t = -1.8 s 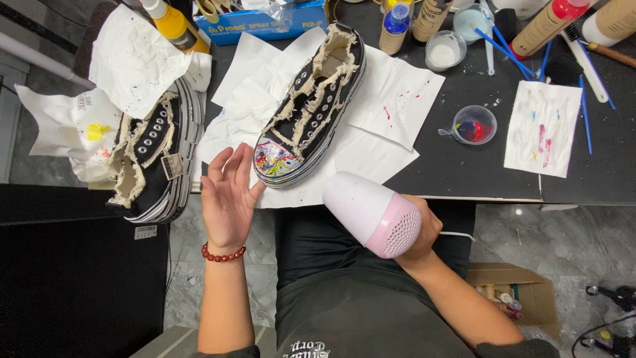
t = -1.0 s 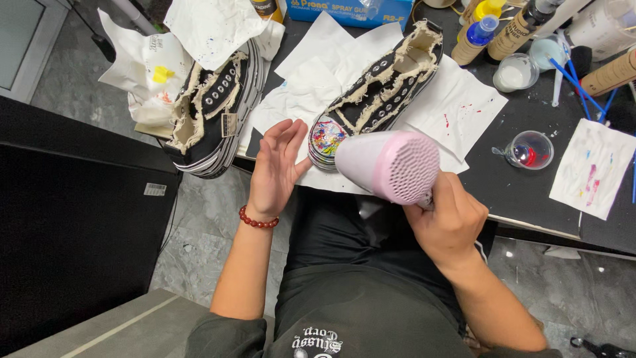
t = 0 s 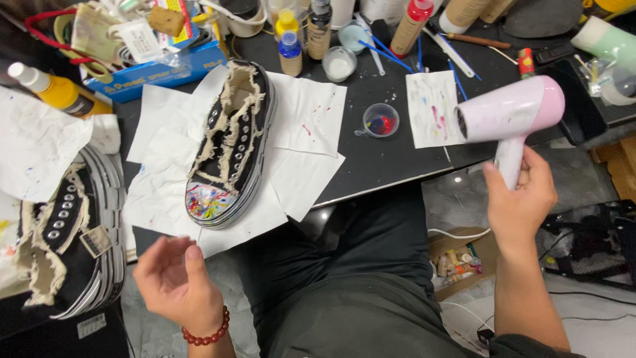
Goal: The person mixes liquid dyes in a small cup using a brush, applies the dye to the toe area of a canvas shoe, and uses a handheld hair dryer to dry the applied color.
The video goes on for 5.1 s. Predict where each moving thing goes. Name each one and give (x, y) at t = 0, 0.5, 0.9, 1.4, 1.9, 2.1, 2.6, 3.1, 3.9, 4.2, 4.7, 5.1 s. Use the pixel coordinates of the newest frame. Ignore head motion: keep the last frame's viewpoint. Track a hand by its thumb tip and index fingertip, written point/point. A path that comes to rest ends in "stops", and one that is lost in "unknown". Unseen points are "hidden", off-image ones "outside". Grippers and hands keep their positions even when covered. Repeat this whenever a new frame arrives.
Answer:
pink and white hair dryer: (512, 111) (476, 82) (474, 73) stops
magenta dye bottle: hidden hidden hidden (525, 195) (525, 195) (610, 256) (620, 245) (580, 224) (447, 210) (435, 200) (437, 191) (436, 200)
left hand: (196, 246)/(167, 240) (332, 247)/(324, 252) (460, 244)/(435, 174) (504, 269)/(496, 224) (473, 270)/(481, 263) (475, 272)/(483, 267) (490, 274)/(501, 273) (521, 266)/(524, 230) (413, 217)/(436, 217) (402, 208)/(423, 204) (403, 209)/(422, 200) (412, 213)/(422, 204)
right hand: (484, 167)/(513, 151) (463, 123)/(487, 104) (456, 208)/(437, 149) (503, 207)/(486, 192) (526, 256)/(531, 259) (537, 283)/(540, 285) (539, 291)/(544, 294) (537, 261)/(539, 245) (440, 200)/(435, 191) (435, 191)/(423, 182) (431, 186)/(420, 177) (435, 193)/(425, 184)

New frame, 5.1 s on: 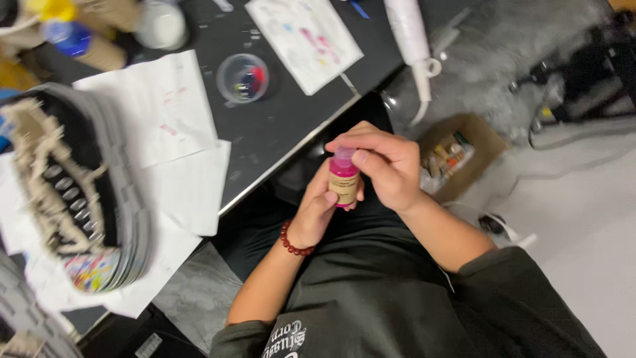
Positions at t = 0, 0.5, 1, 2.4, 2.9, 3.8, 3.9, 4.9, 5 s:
magenta dye bottle: (344, 179) (370, 183) (376, 186) (343, 189) (252, 190) (213, 215) (206, 214) (189, 191) (190, 191)
small clear cup with mixed dyes: (243, 79) (243, 79) (243, 79) (243, 79) (243, 79) (243, 79) (243, 79) (219, 89) (219, 97)
open cardboard box of bottles: (457, 156) (457, 156) (470, 176) (426, 152) stops
left hand: (333, 189)/(354, 160) (378, 202)/(377, 186) (401, 202)/(402, 186) (340, 191)/(360, 181) (260, 192)/(295, 171) (258, 219)/(287, 190) (236, 223)/(271, 193) (201, 204)/(233, 176) (201, 204)/(231, 175)
right hand: (354, 154)/(339, 145) (417, 167)/(416, 168) (399, 194)/(419, 177) (357, 185)/(343, 153) (267, 188)/(242, 152) (304, 143)/(285, 142) (307, 125)/(303, 122) (247, 101)/(219, 54) (246, 107)/(213, 54)

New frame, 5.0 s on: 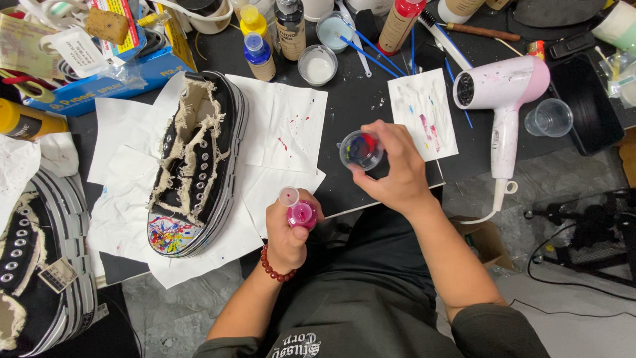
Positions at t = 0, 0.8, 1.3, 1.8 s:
magenta dye bottle: (301, 216) (304, 196) (304, 198) (299, 197)
small clear cup with mixed dyes: (361, 151) (357, 154) (352, 164) (352, 164)
thin blue paintbrush: (369, 57) (369, 57) (369, 57) (351, 59)
left hand: (302, 230)/(316, 211) (325, 204)/(307, 184) (323, 208)/(309, 188) (318, 207)/(305, 185)
right hand: (354, 161)/(377, 120) (357, 172)/(355, 119) (389, 146)/(408, 106) (369, 76)/(376, 49)

